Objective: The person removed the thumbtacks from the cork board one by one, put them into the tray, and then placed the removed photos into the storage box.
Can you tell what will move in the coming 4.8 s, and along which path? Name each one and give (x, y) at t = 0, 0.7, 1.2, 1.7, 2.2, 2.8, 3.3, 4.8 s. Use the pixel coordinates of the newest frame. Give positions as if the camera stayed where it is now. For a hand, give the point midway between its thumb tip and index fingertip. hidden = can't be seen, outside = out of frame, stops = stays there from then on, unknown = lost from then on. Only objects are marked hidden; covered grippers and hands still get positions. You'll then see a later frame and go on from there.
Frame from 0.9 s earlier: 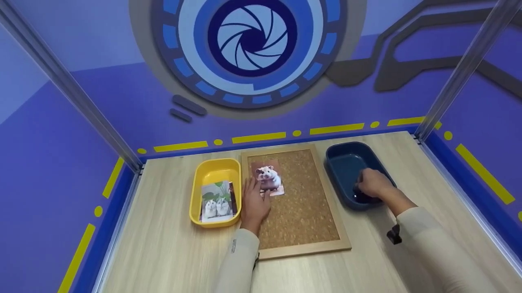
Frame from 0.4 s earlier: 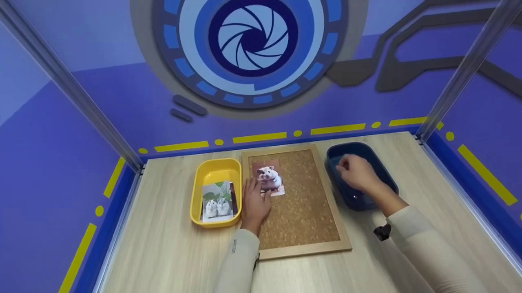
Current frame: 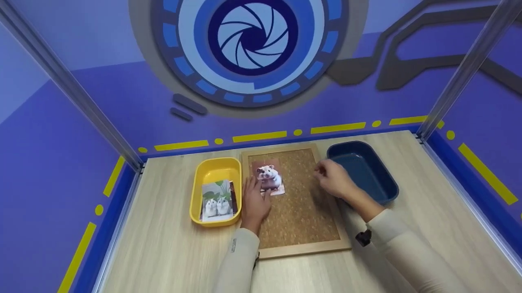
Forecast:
left hand: (268, 187) (268, 188) (267, 189) (270, 188) (245, 188) (207, 201) (205, 205) (208, 207)
right hand: (318, 176) (285, 181) stops

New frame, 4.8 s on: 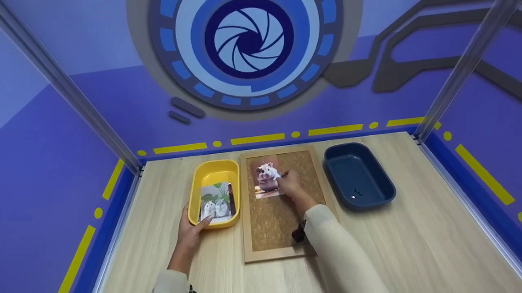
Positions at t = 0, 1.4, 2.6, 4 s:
reddish photo of a single hamster: (266, 177) (272, 173) (224, 190) (214, 194)
right hand: (283, 181) (285, 177) (239, 189) (216, 204)

